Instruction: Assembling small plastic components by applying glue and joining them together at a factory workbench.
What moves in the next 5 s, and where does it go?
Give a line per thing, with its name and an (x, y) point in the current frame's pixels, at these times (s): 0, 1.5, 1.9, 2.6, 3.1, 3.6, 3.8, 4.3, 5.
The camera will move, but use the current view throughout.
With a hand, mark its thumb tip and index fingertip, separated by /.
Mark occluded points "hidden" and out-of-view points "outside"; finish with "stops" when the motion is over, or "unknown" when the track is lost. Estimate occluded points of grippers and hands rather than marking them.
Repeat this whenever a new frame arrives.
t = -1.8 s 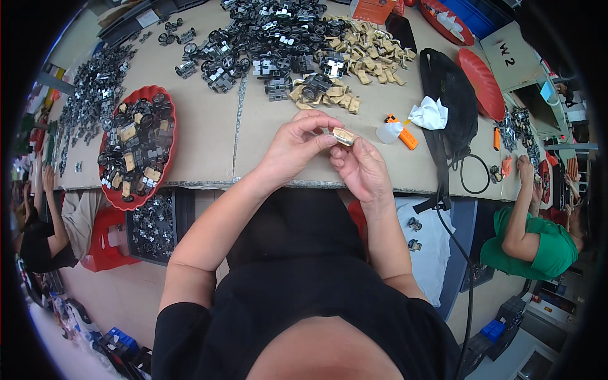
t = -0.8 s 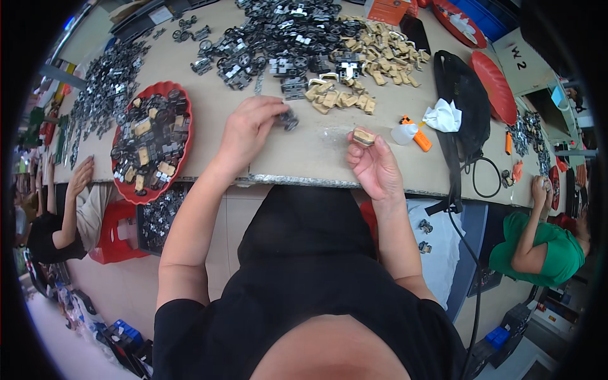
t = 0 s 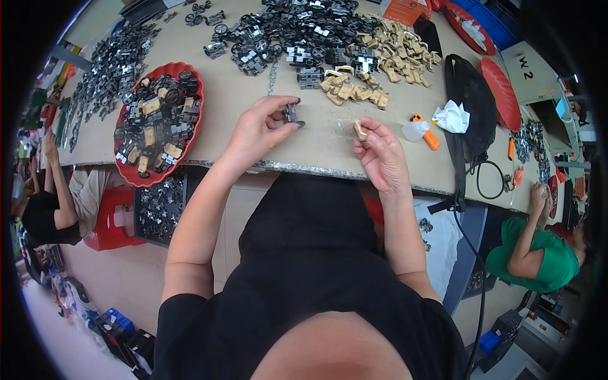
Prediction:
tan plastic seat piece: (360, 130) (337, 132) (332, 135) (328, 133) (324, 129) (326, 141) (326, 143) (325, 135) (325, 136)
black miniature wheeled chassis: (291, 113) (328, 131) (325, 133) (323, 132) (321, 132) (323, 145) (324, 146) (323, 143) (325, 130)
left hand: (295, 128)/(293, 102) (328, 141)/(331, 119) (325, 146)/(328, 124) (322, 142)/(323, 120) (321, 142)/(319, 127) (315, 152)/(320, 136) (317, 152)/(320, 137) (310, 150)/(318, 134) (322, 141)/(320, 121)
right hand: (368, 137)/(361, 121) (346, 143)/(343, 122) (342, 142)/(338, 125) (338, 142)/(334, 127) (323, 151)/(328, 132) (329, 157)/(329, 140) (330, 158)/(330, 142) (335, 144)/(333, 124) (330, 140)/(329, 120)

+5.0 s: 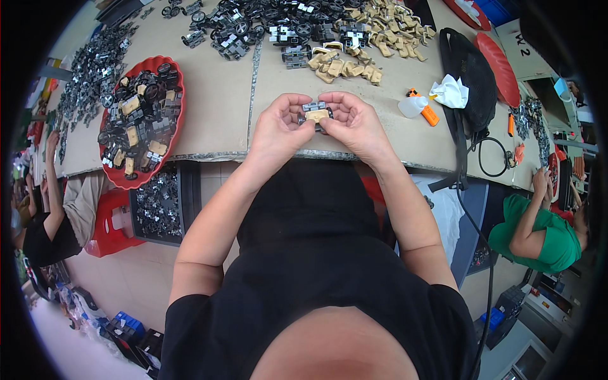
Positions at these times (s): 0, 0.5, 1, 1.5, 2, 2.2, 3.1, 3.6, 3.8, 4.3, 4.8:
left hand: (313, 122)/(310, 101) (313, 124)/(311, 102) (312, 122)/(309, 100) (313, 123)/(310, 101) (312, 122)/(310, 101) (312, 122)/(310, 101) (311, 121)/(309, 99) (312, 122)/(310, 99) (311, 114)/(312, 102) (303, 94)/(310, 120) (307, 104)/(313, 121)

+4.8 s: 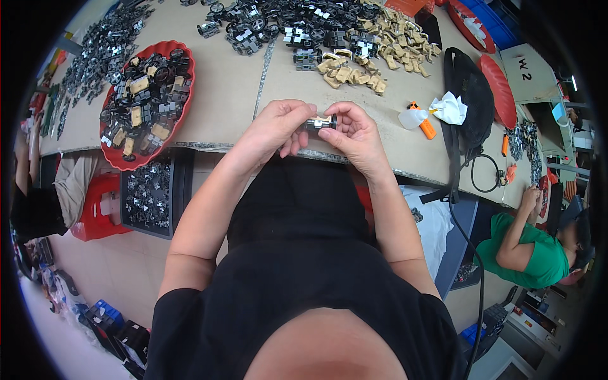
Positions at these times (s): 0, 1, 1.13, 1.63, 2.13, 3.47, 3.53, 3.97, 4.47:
tan plastic seat piece: (320, 119) (318, 115) (318, 116) (305, 109) (117, 108) hidden hidden hidden hidden
black miniature wheeled chassis: (321, 123) (317, 108) (318, 108) (300, 106) (118, 111) hidden hidden hidden hidden
tan plastic seat piece: hidden hidden hidden hidden hidden (335, 59) (336, 60) (318, 99) (321, 108)
white glue bottle with yellow nozzle: (413, 118) (413, 118) (413, 118) (413, 118) (413, 118) (409, 117) (409, 118) (391, 110) (377, 110)
left hand: (312, 105)/(316, 123) (314, 121)/(313, 101) (315, 122)/(314, 102) (294, 115)/(290, 92) (108, 114)/(108, 97) (338, 74)/(338, 71) (336, 69)/(337, 68) (310, 91)/(319, 88) (319, 113)/(321, 99)
right hand: (321, 132)/(325, 112) (322, 119)/(326, 102) (322, 120)/(326, 102) (325, 123)/(332, 100) (320, 124)/(322, 110) (404, 119)/(417, 111) (407, 119)/(417, 109) (399, 113)/(394, 103) (380, 107)/(378, 100)

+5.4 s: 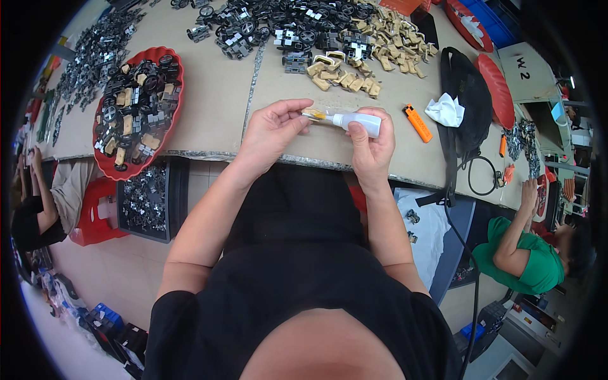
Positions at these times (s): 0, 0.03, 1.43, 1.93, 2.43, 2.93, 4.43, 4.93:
tan plastic seat piece: (314, 115) (314, 115) (313, 111) (355, 122) (363, 123) (337, 120) (310, 107) (310, 111)
black miniature wheeled chassis: (296, 62) (296, 62) (296, 62) (296, 62) (296, 62) (287, 86) (299, 106) (299, 112)
white glue bottle with yellow nozzle: (358, 123) (358, 124) (405, 115) stops
left hand: (307, 118)/(312, 103) (307, 118)/(312, 103) (307, 117)/(311, 103) (345, 125)/(354, 112) (316, 90)/(317, 82) (280, 75)/(272, 73) (290, 108)/(293, 99) (296, 112)/(297, 101)
right hand: (351, 123)/(359, 114) (350, 123)/(359, 114) (399, 114)/(413, 105) (385, 127)/(371, 116) (382, 124)/(356, 116) (348, 125)/(341, 113) (315, 117)/(319, 96) (316, 119)/(316, 101)

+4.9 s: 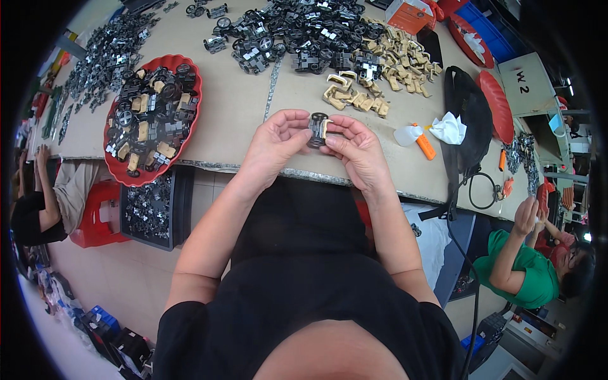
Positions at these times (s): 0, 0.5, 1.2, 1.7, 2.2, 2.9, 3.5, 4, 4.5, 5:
left hand: (311, 130)/(312, 118) (311, 140)/(315, 119) (311, 139)/(317, 118) (309, 140)/(313, 118) (306, 141)/(310, 119) (304, 142)/(311, 120) (308, 147)/(314, 126) stops

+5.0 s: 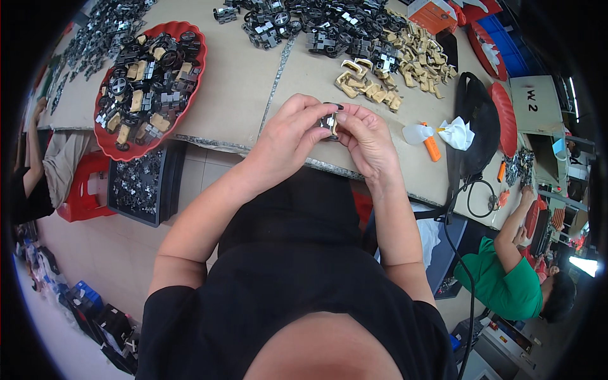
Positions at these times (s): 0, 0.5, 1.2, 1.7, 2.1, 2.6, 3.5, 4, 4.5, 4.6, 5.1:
tan plastic seat piece: (334, 123) (331, 124) (323, 117) (319, 127) (318, 131) (322, 134) (322, 131) (320, 121) (320, 123) (306, 125) (302, 125)
black miniature wheeled chassis: (329, 123) (325, 123) (318, 117) (316, 131) (315, 135) (319, 138) (320, 135) (318, 129) (324, 118) (314, 120) (310, 118)
left hand: (318, 130)/(333, 109) (317, 130)/(332, 111) (316, 125)/(318, 105) (302, 133)/(312, 114) (306, 138)/(312, 124) (304, 139)/(316, 126) (307, 137)/(317, 124) (298, 132)/(310, 121) (306, 139)/(313, 99) (304, 132)/(306, 105) (303, 131)/(305, 107)
right hand: (340, 113)/(335, 107) (337, 115)/(334, 108) (327, 135)/(326, 113) (320, 148)/(318, 126) (322, 146)/(322, 127) (322, 148)/(329, 132) (322, 146)/(328, 129) (329, 134)/(337, 106) (326, 129)/(326, 111) (315, 135)/(319, 114) (310, 136)/(316, 113)

